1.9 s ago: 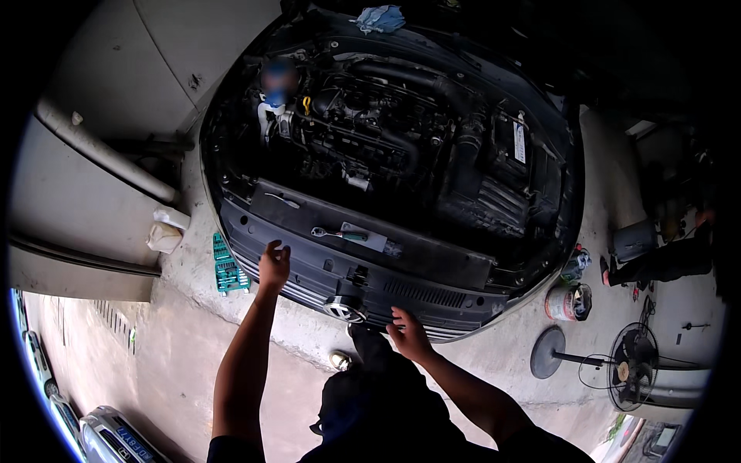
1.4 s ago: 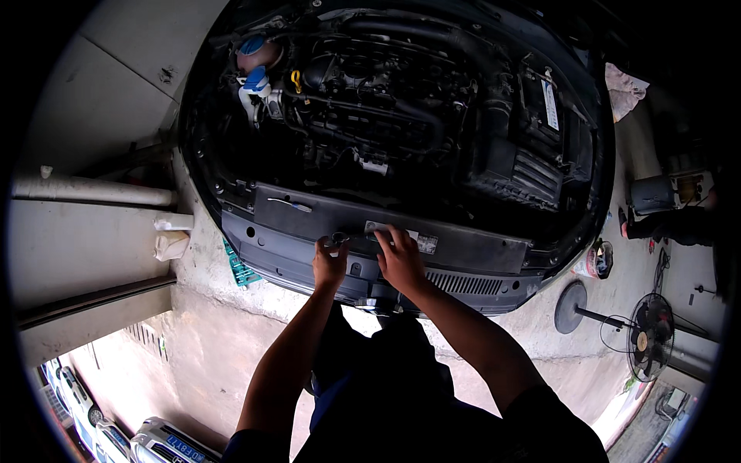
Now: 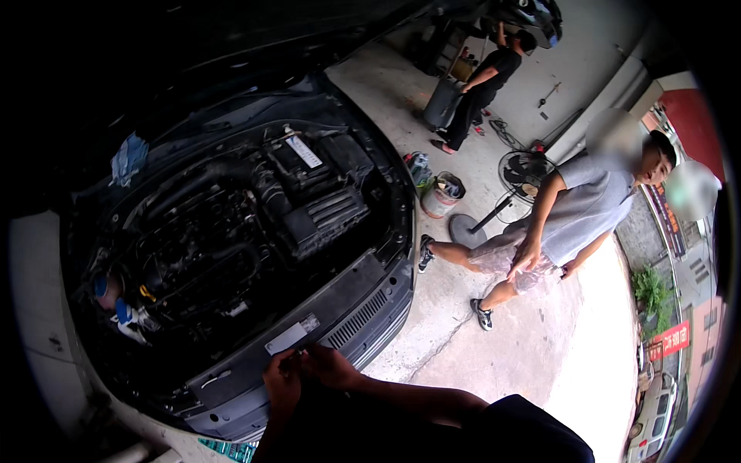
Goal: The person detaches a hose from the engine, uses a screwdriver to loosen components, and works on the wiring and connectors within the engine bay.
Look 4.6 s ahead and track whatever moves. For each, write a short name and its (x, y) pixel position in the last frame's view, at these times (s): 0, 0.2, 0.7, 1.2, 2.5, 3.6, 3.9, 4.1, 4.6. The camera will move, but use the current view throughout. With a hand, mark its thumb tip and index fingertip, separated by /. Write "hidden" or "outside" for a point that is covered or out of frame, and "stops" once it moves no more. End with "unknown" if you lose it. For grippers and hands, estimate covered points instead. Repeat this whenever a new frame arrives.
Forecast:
ratchet wrench with green handle: (296, 360) (318, 353) (322, 360) (243, 328) hidden (240, 323) (239, 320) (251, 324) (248, 322)
left hand: (298, 356)/(296, 353) (298, 346)/(303, 348) (319, 350)/(318, 342) (247, 330)/(252, 323) (243, 310)/(254, 309) (248, 316)/(254, 316) (249, 314)/(255, 313) (247, 309)/(256, 309) (243, 318)/(249, 321)
right hand: (306, 359)/(303, 352) (313, 359)/(311, 346) (328, 352)/(326, 350) (261, 330)/(259, 325) (257, 325)/(257, 325) (263, 329)/(265, 323) (257, 322)/(260, 320) (274, 326)/(276, 323) (267, 330)/(268, 327)

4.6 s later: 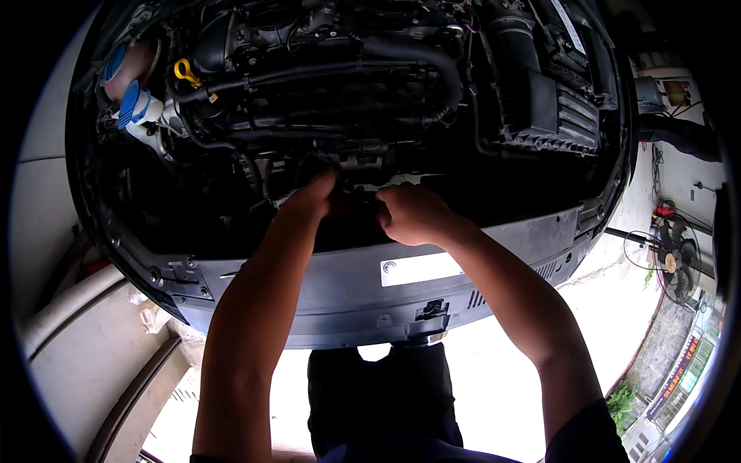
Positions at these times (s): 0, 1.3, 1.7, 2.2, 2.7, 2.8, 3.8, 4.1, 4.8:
left hand: (344, 171)/(350, 179) (351, 232)/(339, 230) (344, 238)/(330, 240) (339, 236)/(328, 236) (338, 236)/(327, 239) (338, 236)/(326, 240) (344, 236)/(334, 247) stops
right hand: (383, 221)/(385, 214) (383, 177)/(389, 181) (383, 180)/(384, 180) (376, 180)/(377, 180) (386, 173)/(378, 172) (385, 174)/(378, 172) (404, 178)/(404, 177) (404, 185)/(405, 179) (399, 179)/(395, 174)

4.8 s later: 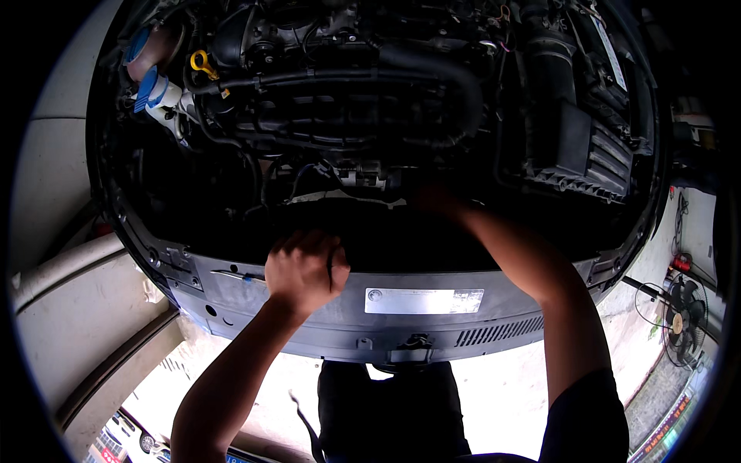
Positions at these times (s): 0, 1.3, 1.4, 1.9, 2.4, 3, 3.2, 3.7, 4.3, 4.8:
left hand: (340, 248)/(333, 255) (359, 183)/(356, 181) (358, 183)/(355, 182) (361, 179)/(365, 182) (360, 185)/(363, 183) (356, 188)/(355, 192) (361, 201)/(352, 198) (363, 189)/(358, 189) (357, 192)/(357, 195) (346, 192)/(349, 198)
right hand: (421, 197)/(418, 190) (412, 181)/(411, 172) (411, 182)/(411, 173) (419, 186)/(418, 178) (424, 198)/(422, 188) (420, 198)/(423, 190) (417, 193)/(415, 186) (424, 199)/(423, 198) (420, 195)/(423, 190) (358, 202)/(362, 204)

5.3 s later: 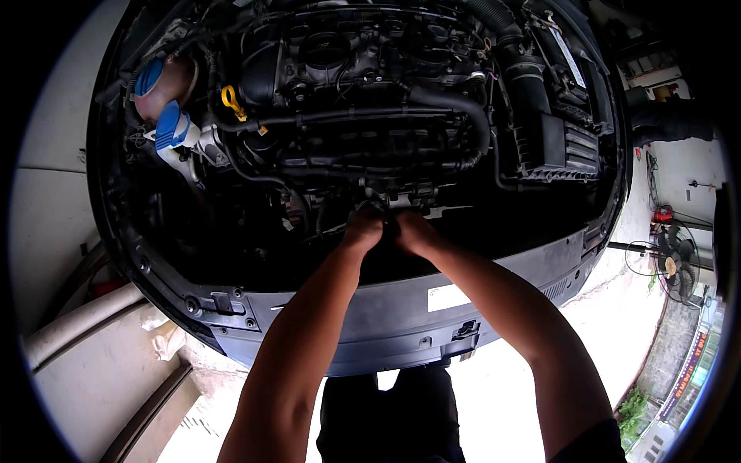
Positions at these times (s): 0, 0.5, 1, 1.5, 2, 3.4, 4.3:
ratchet wrench with green handle: hidden hidden (396, 228) (396, 226) (409, 232) (406, 218) (413, 237)
left hand: (387, 213)/(384, 218) (394, 209)/(388, 209) (383, 210)/(383, 215) (391, 214)/(395, 216) (386, 206)/(394, 211) (383, 207)/(395, 214) (385, 201)/(398, 207)
right hand: (389, 231)/(387, 228) (401, 234)/(398, 229) (405, 248)/(411, 247) (410, 238)/(414, 237) (424, 247)/(425, 245) (418, 219)/(420, 233) (427, 246)/(425, 252)

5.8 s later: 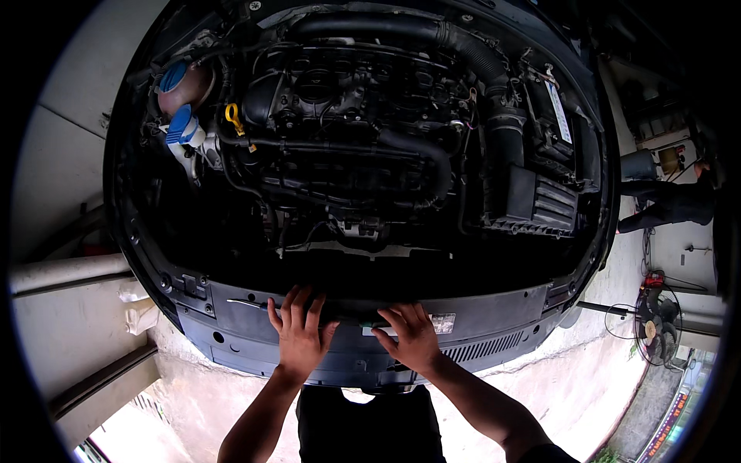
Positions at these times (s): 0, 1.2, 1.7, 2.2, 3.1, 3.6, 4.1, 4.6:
left hand: (336, 319)/(320, 293) (373, 103)/(372, 118) (382, 105)/(373, 119) (380, 109)/(372, 125) (390, 135)/(363, 115) (443, 176)/(431, 148) (441, 177)/(422, 151) (443, 187)/(438, 157)
right hand: (378, 332)/(384, 310) (381, 140)/(390, 126) (380, 142)/(389, 135) (380, 137)/(385, 138) (415, 204)/(411, 219) (406, 205)/(414, 220) (408, 204)/(418, 222) (409, 201)/(412, 225)

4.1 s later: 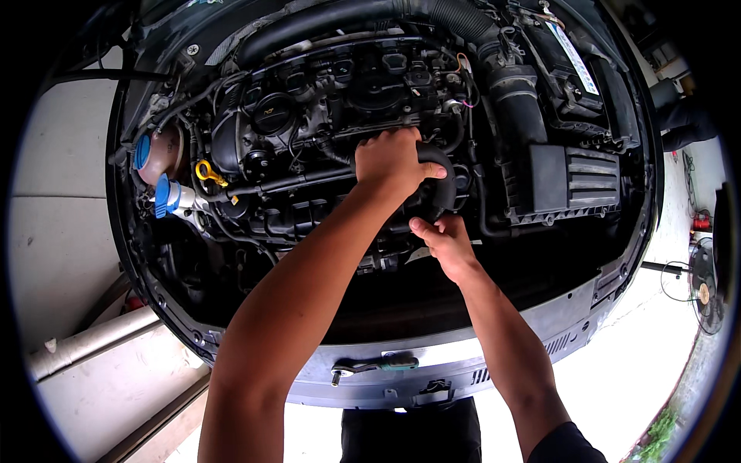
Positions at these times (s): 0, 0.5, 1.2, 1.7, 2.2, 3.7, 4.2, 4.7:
curved black rubber hose: (437, 156) (439, 157) (482, 148) (227, 381) (229, 459) (183, 263) (173, 259) (173, 259)
left hand: (442, 177)/(415, 149) (448, 188)/(437, 150) (491, 177)/(485, 140) (244, 375)/(249, 365) outside/(236, 450) (190, 261)/(193, 267) (186, 276)/(186, 277) (169, 342)/(162, 327)
right hand: (409, 220)/(427, 236) (410, 216)/(421, 240) (447, 202)/(444, 221) (419, 352)/(420, 342) outside unknown

